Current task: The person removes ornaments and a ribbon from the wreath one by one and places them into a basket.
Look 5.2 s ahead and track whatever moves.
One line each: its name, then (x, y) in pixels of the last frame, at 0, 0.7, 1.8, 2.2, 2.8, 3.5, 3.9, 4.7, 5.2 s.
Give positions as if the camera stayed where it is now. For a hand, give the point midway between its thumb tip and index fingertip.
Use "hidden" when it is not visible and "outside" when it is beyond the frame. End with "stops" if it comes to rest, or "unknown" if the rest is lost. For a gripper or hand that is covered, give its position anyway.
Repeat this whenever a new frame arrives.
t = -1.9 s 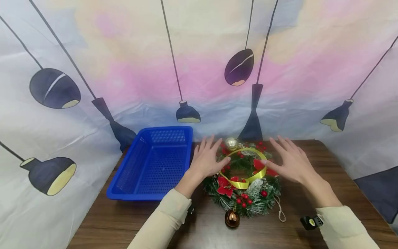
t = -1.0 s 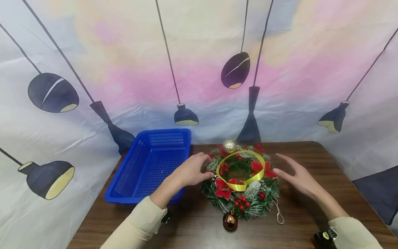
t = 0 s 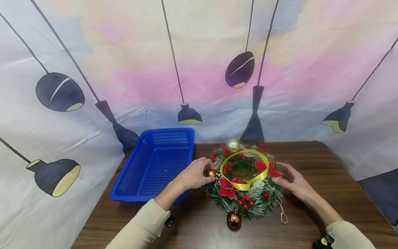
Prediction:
small copper ball ornament: (211, 173) (216, 168) (212, 169) (217, 166) (223, 166) (225, 164) (227, 164) (206, 150) (185, 147)
left hand: (209, 176) (214, 169) (211, 171) (215, 168) (221, 168) (224, 166) (226, 166) (204, 152) (181, 148)

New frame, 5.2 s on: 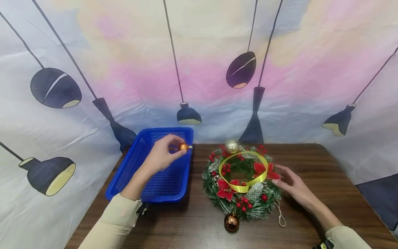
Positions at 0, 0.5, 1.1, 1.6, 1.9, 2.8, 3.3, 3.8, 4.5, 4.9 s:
small copper ball ornament: (184, 147) (172, 157) (174, 166) (175, 169) (175, 182) stops
left hand: (180, 148) (167, 157) (170, 166) (171, 170) (171, 169) (201, 150) (221, 141) (233, 138) (233, 141) (232, 145)

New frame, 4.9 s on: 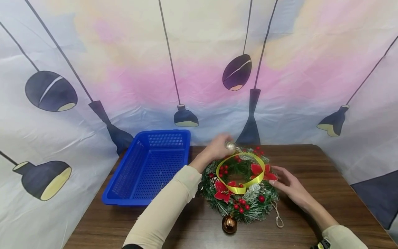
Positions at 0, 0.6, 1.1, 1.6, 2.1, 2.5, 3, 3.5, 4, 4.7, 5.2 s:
pale gold ball ornament: (230, 146) (230, 144) (229, 142) (227, 139) (226, 138) (226, 144) (215, 147) (203, 146) (188, 148) (177, 156) (172, 164)
left hand: (229, 146) (229, 146) (228, 143) (226, 140) (224, 137) (223, 144) (211, 148) (198, 147) (184, 148) (172, 156) (167, 163)

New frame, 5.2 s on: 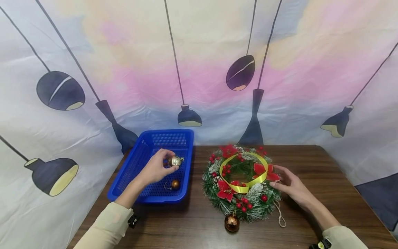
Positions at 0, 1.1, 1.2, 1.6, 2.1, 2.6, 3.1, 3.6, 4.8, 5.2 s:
pale gold ball ornament: (176, 162) (178, 171) (176, 168) (173, 148) stops
large shiny bronze ball ornament: (232, 223) (232, 223) (232, 223) (232, 223) (232, 223) (232, 223) (232, 223) (235, 225) (231, 222) (230, 210)
left hand: (170, 162) (174, 167) (174, 165) (185, 163) (208, 179) (219, 201) (228, 219) (230, 226) (231, 224) (229, 212)

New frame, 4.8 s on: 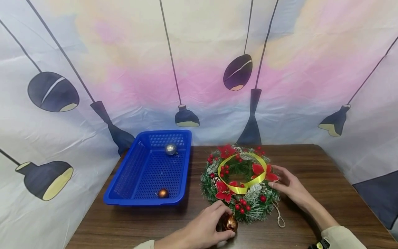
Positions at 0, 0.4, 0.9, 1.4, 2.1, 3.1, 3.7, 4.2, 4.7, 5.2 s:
large shiny bronze ball ornament: (230, 223) (228, 211) (232, 205) (236, 201) (238, 194) (241, 195) (243, 192) (243, 191) (246, 193) (237, 182)
left hand: (230, 226) (228, 214) (231, 207) (236, 202) (237, 194) (238, 196) (241, 193) (241, 191) (245, 193) (236, 182)

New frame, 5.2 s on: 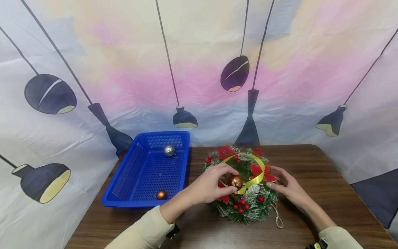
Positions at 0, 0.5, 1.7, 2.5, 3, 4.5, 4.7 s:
large shiny bronze ball ornament: (236, 183) (214, 165) (183, 153) (173, 158) (172, 166) hidden hidden
left hand: (234, 183) (210, 166) (178, 153) (168, 159) (168, 167) (186, 164) (194, 167)

